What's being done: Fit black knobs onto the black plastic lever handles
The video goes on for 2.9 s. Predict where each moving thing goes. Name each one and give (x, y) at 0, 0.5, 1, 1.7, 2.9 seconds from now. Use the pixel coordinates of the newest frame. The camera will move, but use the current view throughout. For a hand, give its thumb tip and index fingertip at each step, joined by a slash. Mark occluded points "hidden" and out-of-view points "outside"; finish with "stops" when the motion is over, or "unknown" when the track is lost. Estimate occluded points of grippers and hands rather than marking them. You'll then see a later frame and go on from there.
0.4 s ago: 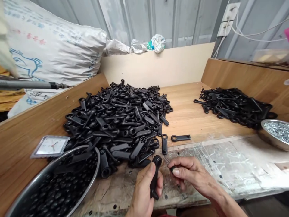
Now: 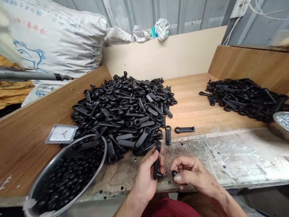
black plastic lever handle: (157, 162) (162, 169) (165, 171) (161, 172) (166, 167)
small black knob: (174, 174) hidden hidden (181, 161) (173, 162)
left hand: (160, 152)/(162, 152) (168, 181)/(171, 177) (162, 159)/(173, 167) (165, 168)/(170, 163) (169, 170)/(165, 150)
right hand: (175, 180)/(171, 173) (167, 187)/(166, 186) (171, 164)/(165, 158) (183, 162)/(178, 156) (174, 161)/(171, 161)

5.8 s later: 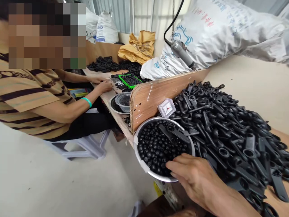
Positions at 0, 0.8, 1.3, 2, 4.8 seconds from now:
black plastic lever handle: hidden (225, 211) outside outside hidden
right hand: (178, 172)/(173, 178) outside outside outside outside

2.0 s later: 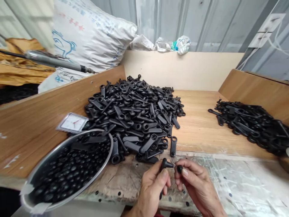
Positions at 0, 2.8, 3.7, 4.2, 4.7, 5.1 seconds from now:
black plastic lever handle: (173, 146) (172, 151) hidden hidden (93, 206) (145, 179)
small black knob: hidden hidden hidden hidden (109, 168) (166, 169)
right hand: (182, 170)/(177, 165) (181, 147)/(177, 149) unknown

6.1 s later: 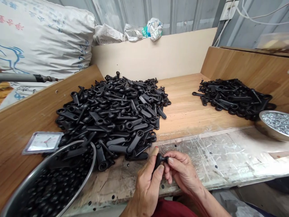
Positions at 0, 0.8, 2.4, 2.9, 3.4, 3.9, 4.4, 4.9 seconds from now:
black plastic lever handle: (157, 164) (195, 121) hidden hidden hidden (225, 104) stops
small black knob: (167, 160) (201, 114) hidden hidden hidden hidden hidden hidden
black plastic lever handle: hidden hidden (104, 216) (89, 215) (75, 214) (115, 182) (144, 174) (146, 168)
small black knob: hidden hidden hidden hidden (66, 196) (128, 180) (163, 157) (157, 160)
left hand: (158, 165)/(157, 148) (150, 170)/(139, 151) (84, 213)/(113, 204) unknown
right hand: (168, 159)/(164, 158) (206, 112)/(205, 116) outside (82, 175)/(84, 179) (77, 190)/(51, 192) (130, 186)/(121, 183) (162, 162)/(160, 158) (156, 165)/(152, 159)

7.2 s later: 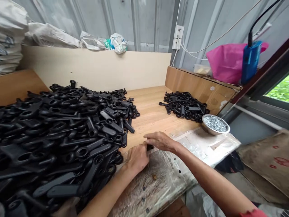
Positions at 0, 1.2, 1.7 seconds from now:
left hand: (149, 151)/(146, 147) outside outside
right hand: (147, 141)/(143, 141) (138, 131)/(136, 126) (131, 137)/(132, 137)

